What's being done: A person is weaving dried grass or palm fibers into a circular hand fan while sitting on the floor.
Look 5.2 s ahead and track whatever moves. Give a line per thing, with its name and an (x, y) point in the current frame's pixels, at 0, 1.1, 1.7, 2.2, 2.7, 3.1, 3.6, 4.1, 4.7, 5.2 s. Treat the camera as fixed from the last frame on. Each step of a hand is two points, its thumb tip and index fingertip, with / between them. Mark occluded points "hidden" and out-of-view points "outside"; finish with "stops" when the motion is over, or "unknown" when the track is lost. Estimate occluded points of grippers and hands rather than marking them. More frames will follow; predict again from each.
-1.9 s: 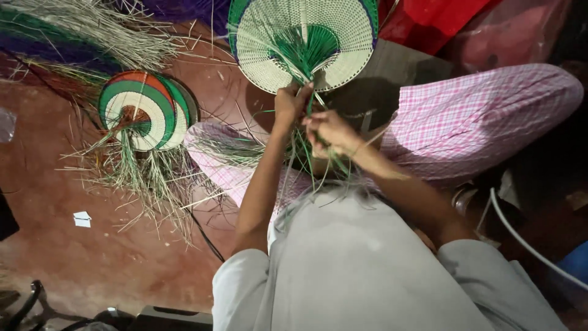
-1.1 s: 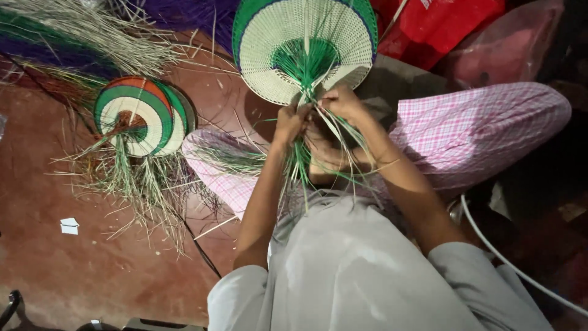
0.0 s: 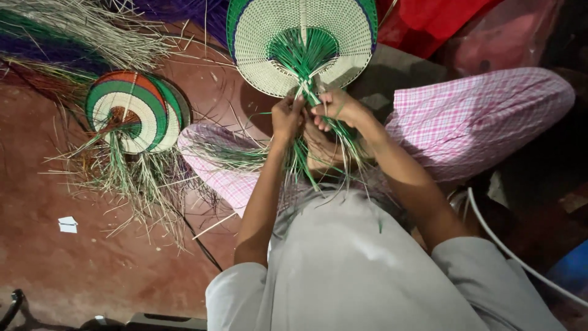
left hand: (302, 98)/(305, 102) (302, 98)/(304, 102) (292, 84)/(294, 94) (301, 92)/(301, 94) (288, 90)/(288, 91) (306, 113)/(313, 130) (315, 99)/(306, 97) (305, 109)/(299, 109) (306, 101)/(302, 108) (329, 110)/(318, 106)
right hand: (310, 110)/(316, 112) (314, 100)/(313, 89) (309, 81)/(314, 104) (301, 82)/(307, 96) (297, 91)/(306, 93) (321, 83)/(309, 85) (310, 105)/(308, 97) (316, 107)/(310, 102) (317, 104)/(313, 100) (317, 102)/(317, 95)

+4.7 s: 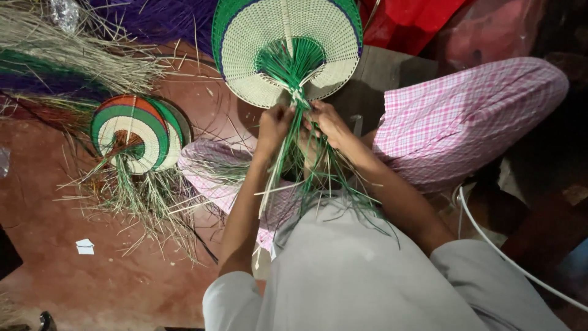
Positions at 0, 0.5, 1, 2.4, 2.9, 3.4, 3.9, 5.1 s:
round woven cream and green hand fan with loose fibers: (288, 46) (290, 46) (287, 44) (293, 34) (295, 34) (298, 43) (295, 48) (276, 43)
left hand: (297, 113)/(294, 120) (319, 120)/(309, 116) (291, 120)/(291, 102) (290, 114)/(294, 102) (294, 104)/(293, 97) (290, 107)/(292, 99) (287, 113)/(286, 108) (287, 115)/(289, 109)
right hand: (308, 114)/(303, 111) (309, 111)/(309, 104) (307, 115)/(308, 103) (305, 110)/(305, 97) (311, 109)/(310, 89) (314, 111)/(309, 96) (306, 122)/(299, 101) (301, 116)/(295, 102)

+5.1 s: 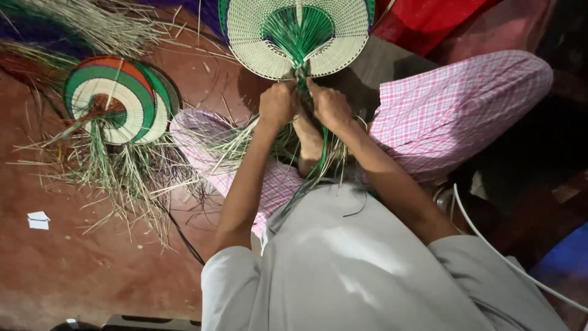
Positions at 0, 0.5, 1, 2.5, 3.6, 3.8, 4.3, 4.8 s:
round woven cream and green hand fan with loose fibers: (299, 17) (301, 18) (302, 17) (293, 27) (281, 38) (289, 31) stops
right hand: (312, 95)/(308, 81) (316, 101)/(308, 81) (316, 106)/(308, 84) (309, 96)/(308, 86) (320, 28)/(288, 48) (305, 70)/(304, 68) (315, 89)/(305, 81) (297, 80)/(294, 72)

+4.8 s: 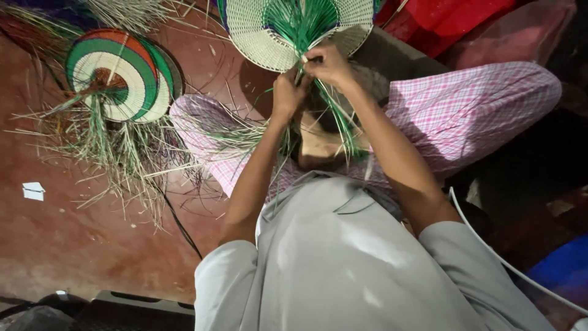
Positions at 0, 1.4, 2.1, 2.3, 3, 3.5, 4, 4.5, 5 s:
left hand: (310, 76)/(306, 69) (314, 73)/(312, 77) (311, 85)/(309, 84) (317, 81)/(319, 82) (301, 85)/(300, 94) (295, 75)/(292, 71) (293, 81)/(293, 82) (294, 73)/(297, 85) (294, 74)/(293, 79)
right hand: (304, 66)/(301, 58) (302, 113)/(295, 118) (308, 83)/(319, 76) (315, 67)/(312, 79) (310, 90)/(310, 77) (309, 79)/(308, 86) (299, 84)/(308, 76) (312, 55)/(309, 76) (295, 70)/(305, 70)

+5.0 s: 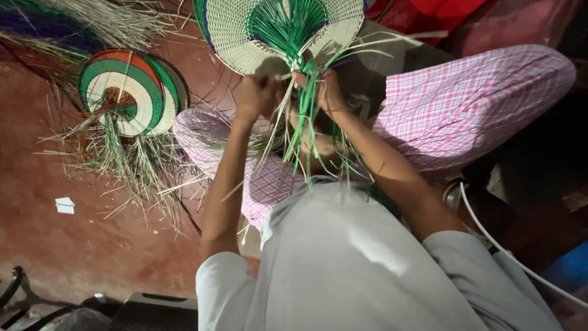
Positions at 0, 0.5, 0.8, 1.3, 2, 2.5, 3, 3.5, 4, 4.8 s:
round woven cream and green hand fan with loose fibers: (286, 11) (284, 18) (287, 21) (288, 20) (287, 21) (309, 20) (301, 20) (299, 17) (296, 17) (294, 16)
left hand: (284, 83)/(284, 87) (308, 116)/(303, 102) (280, 100)/(279, 82) (296, 69)/(294, 81) (298, 88)/(288, 83) (309, 76)/(297, 78) (293, 97)/(293, 77) (294, 100)/(290, 94) (309, 67)/(285, 84) (298, 73)/(298, 81)
right hand: (286, 77)/(296, 76) (302, 78)/(306, 77) (301, 89)/(300, 85) (305, 90)/(303, 91) (306, 94)/(302, 94) (312, 90)/(311, 94) (310, 100)/(308, 79) (310, 106)/(305, 79) (306, 103)/(304, 83) (348, 58)/(348, 56)

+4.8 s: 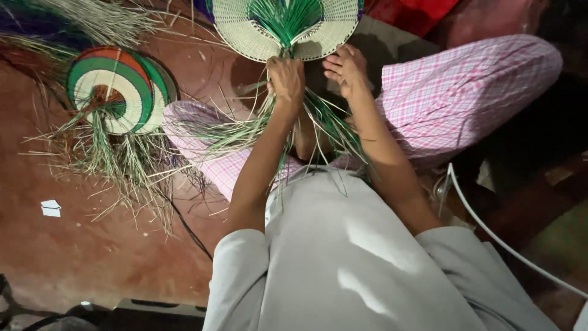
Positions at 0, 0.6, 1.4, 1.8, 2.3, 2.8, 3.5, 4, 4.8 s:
round woven cream and green hand fan with loose fibers: (286, 7) outside outside outside outside outside outside (271, 36) outside
left hand: (291, 65)/(291, 73) (286, 42)/(285, 49) outside (230, 34)/(237, 41) (242, 62)/(242, 72) (241, 77)/(249, 92) (256, 82)/(261, 101) (251, 117)/(249, 135) (251, 87)/(265, 98)
right hand: (340, 48)/(340, 47) (348, 12)/(347, 5) outside outside (258, 51)/(237, 39) outside (256, 45)/outside outside outside

